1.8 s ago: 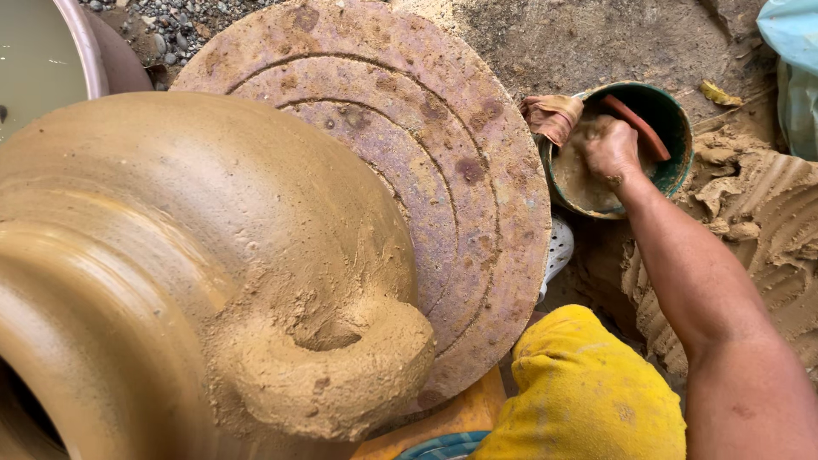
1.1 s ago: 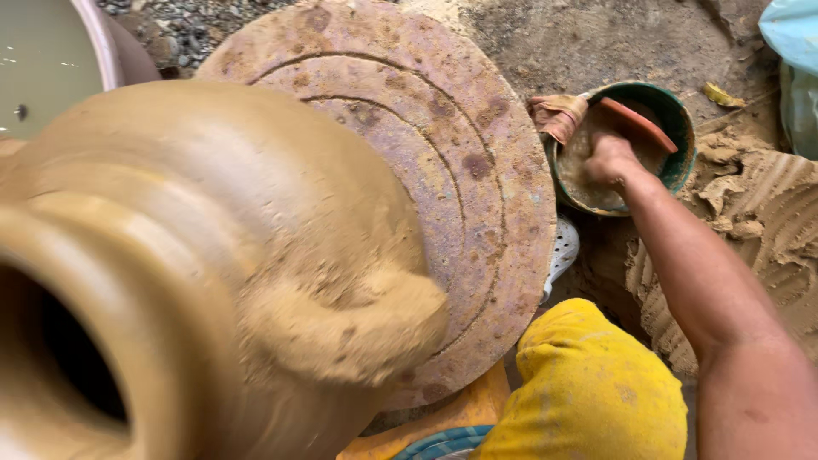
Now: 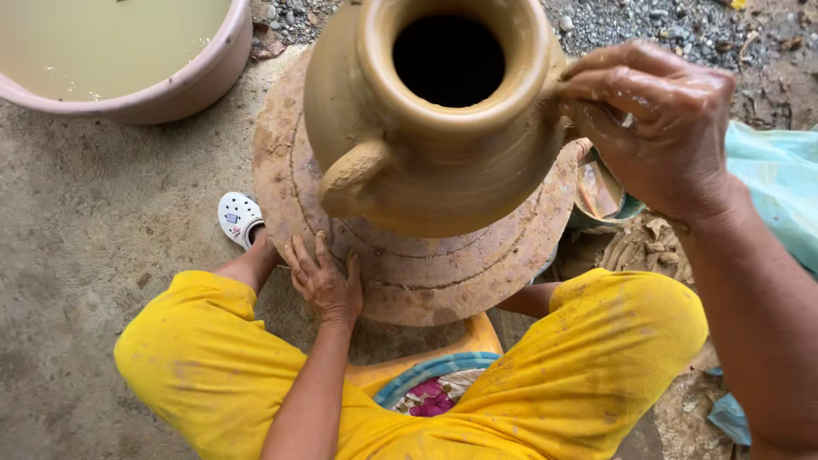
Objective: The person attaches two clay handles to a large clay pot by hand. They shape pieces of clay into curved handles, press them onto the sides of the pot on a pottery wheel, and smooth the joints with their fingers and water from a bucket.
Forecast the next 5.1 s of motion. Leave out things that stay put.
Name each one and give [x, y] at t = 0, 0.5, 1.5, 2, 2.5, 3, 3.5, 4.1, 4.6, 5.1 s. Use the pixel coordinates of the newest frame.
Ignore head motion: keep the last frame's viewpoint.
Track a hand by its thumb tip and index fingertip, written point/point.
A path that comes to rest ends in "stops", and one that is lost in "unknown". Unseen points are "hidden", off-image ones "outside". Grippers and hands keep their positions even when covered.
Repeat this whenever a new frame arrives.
left hand: [354, 255]/[317, 234] [363, 241]/[325, 224] stops
right hand: [575, 97]/[569, 91] [581, 81]/[588, 59] [553, 69]/[595, 43] [655, 92]/[625, 75] [576, 75]/[594, 38] [620, 38]/[606, 36] [645, 94]/[647, 56] [585, 121]/[611, 68] [620, 133]/[608, 95] [609, 136]/[581, 86]

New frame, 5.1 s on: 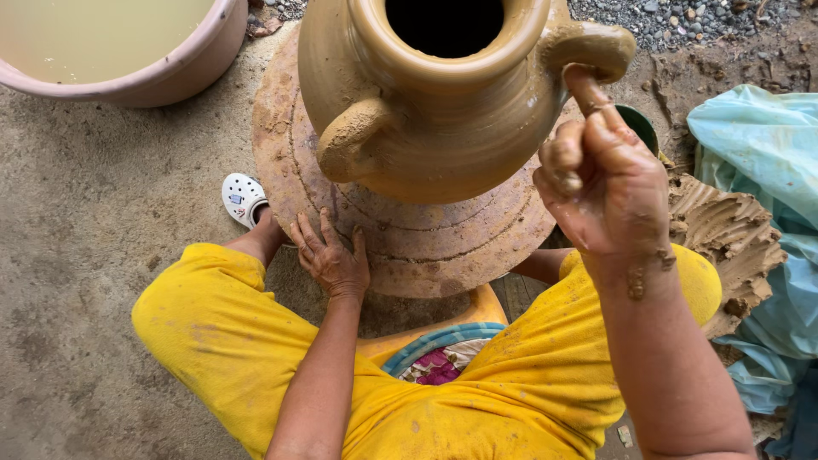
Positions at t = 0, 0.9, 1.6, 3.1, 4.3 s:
right hand: [600, 118]/[574, 73] [567, 126]/[579, 66] [574, 79]/[623, 51] [649, 6]/[626, 13] [596, 61]/[627, 25]

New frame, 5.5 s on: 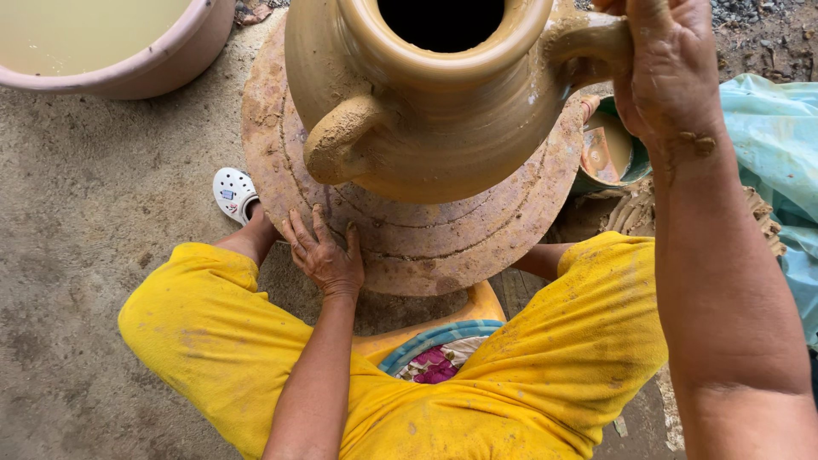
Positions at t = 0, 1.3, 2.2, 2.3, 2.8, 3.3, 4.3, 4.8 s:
right hand: outside [579, 43]/[616, 14] [631, 77]/[619, 53] [599, 94]/[595, 70] [618, 99]/[656, 60] [590, 119]/[590, 88] [597, 93]/[633, 52] [619, 102]/[595, 62]

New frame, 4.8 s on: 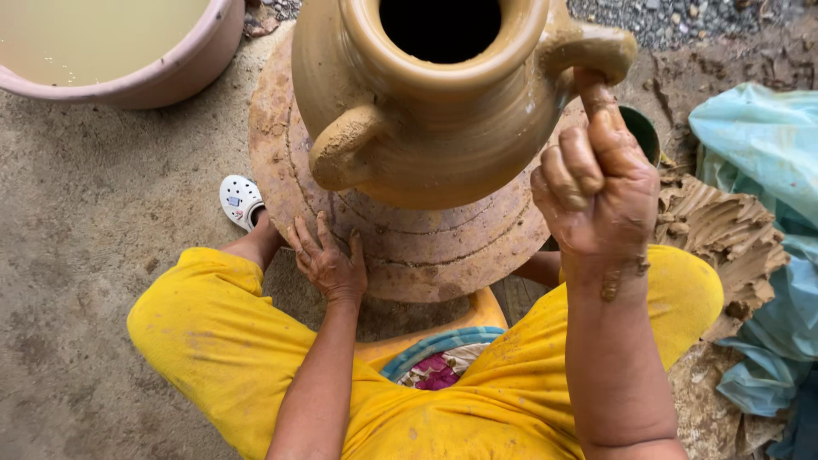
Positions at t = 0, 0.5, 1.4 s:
right hand: [607, 106]/[583, 68] [566, 116]/[564, 80] [575, 77]/[608, 29]

